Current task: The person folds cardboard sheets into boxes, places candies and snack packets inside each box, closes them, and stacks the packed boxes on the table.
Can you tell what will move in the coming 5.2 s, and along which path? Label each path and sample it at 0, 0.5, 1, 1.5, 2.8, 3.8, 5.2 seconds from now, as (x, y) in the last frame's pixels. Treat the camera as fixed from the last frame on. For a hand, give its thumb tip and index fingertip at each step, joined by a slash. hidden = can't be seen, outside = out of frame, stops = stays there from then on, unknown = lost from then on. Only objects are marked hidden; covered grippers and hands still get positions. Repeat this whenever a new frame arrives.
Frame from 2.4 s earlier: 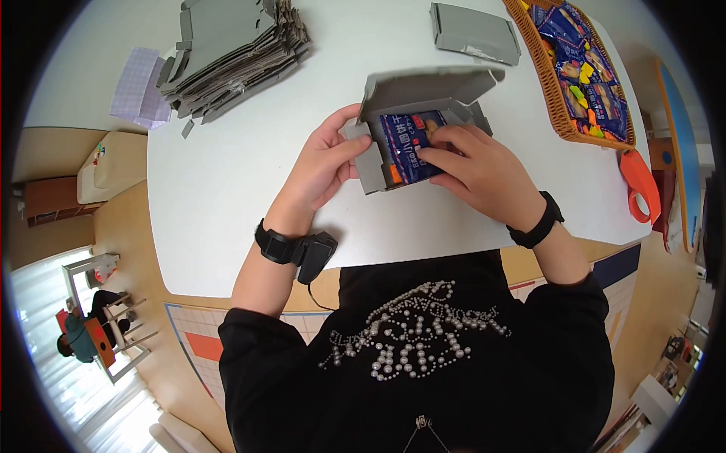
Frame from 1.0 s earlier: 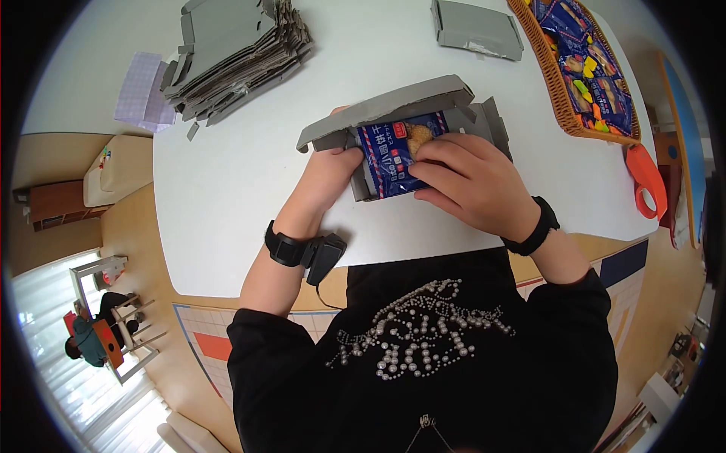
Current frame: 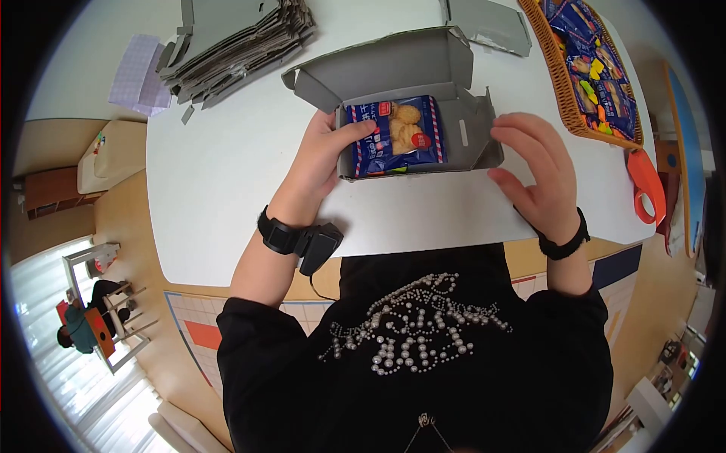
grey cardboard box: (413, 116) (405, 126) (409, 127) (407, 132) (402, 116) (405, 126) (361, 160)
blue biscuit snack packet: (396, 135) (396, 148) (396, 150) (395, 154) (395, 134) (394, 141) (364, 123)
left hand: (373, 123)/(370, 96) (375, 131)/(379, 104) (376, 132)/(382, 108) (377, 135)/(379, 105) (360, 127)/(360, 87) (364, 125)/(359, 97) (543, 204)/(536, 175)
right hand: (493, 169)/(497, 135) (468, 190)/(459, 162) (465, 195)/(473, 153) (467, 208)/(468, 170) (474, 168)/(471, 147) (477, 107)/(467, 83) (550, 22)/(539, 11)

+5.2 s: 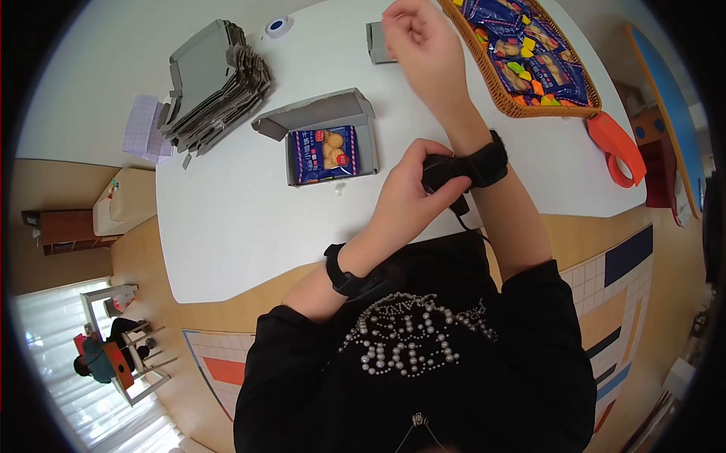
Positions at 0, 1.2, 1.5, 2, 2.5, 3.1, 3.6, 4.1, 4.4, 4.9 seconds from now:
left hand: (459, 183)/(447, 159) (468, 233)/(476, 221) (316, 78)/(323, 74) (385, 139)/(374, 141) (302, 96)/(320, 98) (394, 122)/(389, 117) (358, 94)/(365, 103) (233, 77)/(259, 79) (389, 59)/(379, 66) (498, 338)/(484, 335)
right hand: (398, 23)/(389, 18) (397, 111)/(406, 107) (333, 283)/(318, 229) (325, 257)/(315, 209) (338, 245)/(332, 187) (347, 253)/(347, 181) (348, 269)/(325, 225) (341, 263)/(323, 232) (344, 253)/(325, 218) (352, 276)/(325, 267)

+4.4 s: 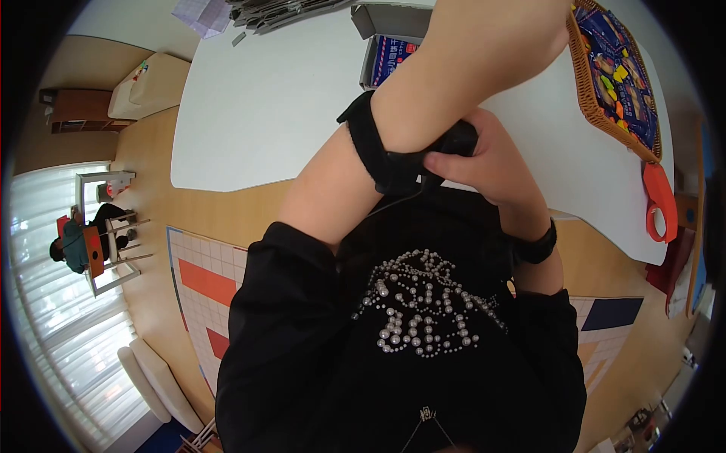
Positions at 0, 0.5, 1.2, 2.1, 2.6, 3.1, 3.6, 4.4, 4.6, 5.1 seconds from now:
left hand: outside (559, 314)/(542, 307) (514, 259)/(508, 254) (33, 272)/(46, 275) (159, 97)/(184, 96) outside (485, 134)/(491, 111) (489, 116)/(492, 100) (497, 106)/(499, 93) (489, 99)/(489, 91)
right hand: (424, 159)/(411, 114) (429, 186)/(398, 165) (463, 146)/(459, 135) (373, 303)/(332, 164) (392, 331)/(318, 225) (359, 175)/(349, 134) (469, 158)/(397, 206) (519, 105)/(442, 88) (527, 84)/(450, 72) (508, 66)/(431, 70)

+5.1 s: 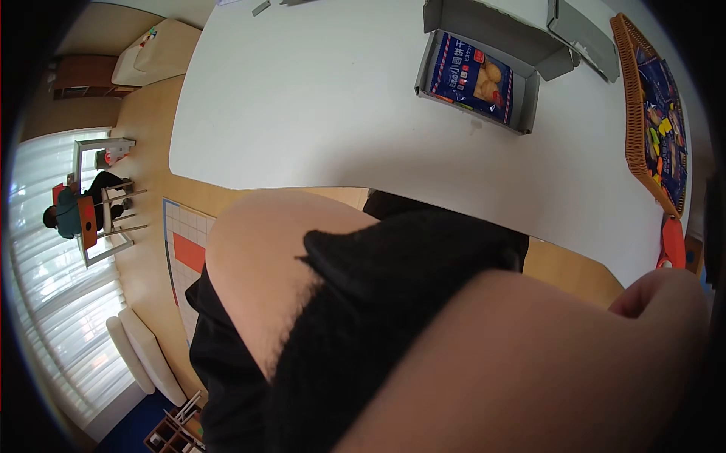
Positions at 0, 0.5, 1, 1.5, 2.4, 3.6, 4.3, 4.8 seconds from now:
grey cardboard box: (485, 66) (485, 66) (485, 66) (485, 66) (485, 66) (487, 69) (488, 86) (495, 77)
left hand: (575, 156)/(571, 141) (597, 145)/(587, 134) (585, 144)/(576, 140) (591, 137)/(578, 141) (611, 84)/(593, 102) outside/(432, 11) (438, 67)/(438, 63) (442, 58)/(447, 56)
right hand: (652, 185)/(593, 164) (677, 219)/(619, 170) (616, 237)/(562, 181) (566, 271)/(528, 202) (469, 165)/(430, 114) (565, 89)/(555, 57) (540, 124)/(537, 98) (542, 132)/(542, 82)

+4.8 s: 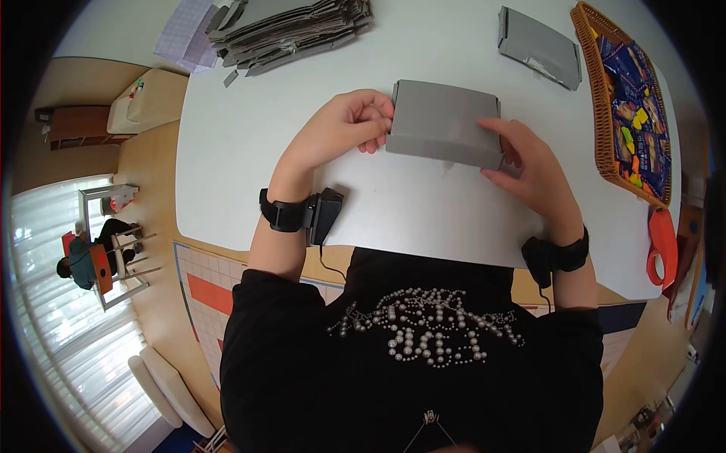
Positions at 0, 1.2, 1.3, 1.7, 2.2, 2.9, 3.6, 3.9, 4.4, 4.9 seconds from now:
grey cardboard box: (445, 123) (455, 127) (456, 129) (458, 129) (460, 126) (466, 135) (467, 132) (466, 126) (461, 136) (465, 137)
left hand: (386, 126)/(392, 121) (411, 120)/(393, 77) (414, 119)/(394, 75) (414, 120)/(401, 81) (417, 125)/(406, 79) (421, 146)/(418, 102) (425, 157)/(427, 118) (425, 155)/(426, 116) (424, 157)/(425, 123) (424, 144)/(417, 100)
right hand: (491, 174)/(485, 126) (505, 152)/(505, 112) (505, 154)/(505, 115) (511, 146)/(518, 110) (517, 137)/(522, 111) (528, 137)/(537, 129) (535, 134)/(544, 117) (541, 132)/(548, 116) (532, 134)/(539, 127) (521, 146)/(533, 116)

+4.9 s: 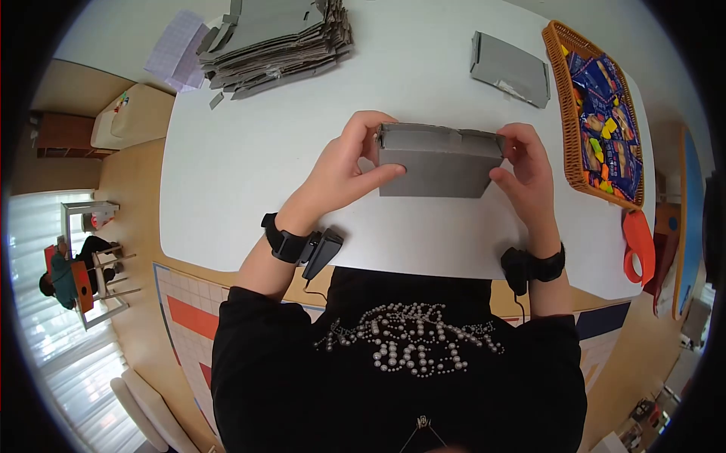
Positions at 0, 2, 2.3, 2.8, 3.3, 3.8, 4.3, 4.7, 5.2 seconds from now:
grey cardboard box: (438, 160) (472, 236) (458, 142) (476, 129) (479, 120) (511, 198) (454, 175) (440, 191) (435, 173)
left hand: (400, 168)/(393, 126) (420, 214)/(412, 201) (295, 135)/(332, 111) outside/(506, 369) outside (480, 374)/(446, 264) (433, 173)/(421, 133) (412, 191)/(417, 143) (405, 176)/(413, 132)
right hand: (489, 165)/(500, 137) (490, 172)/(458, 167) (500, 169)/(465, 167) (513, 152)/(482, 152) (519, 151)/(485, 149) (562, 166)/(547, 135) (473, 210)/(469, 161) (456, 220)/(446, 169) (447, 203)/(436, 135)

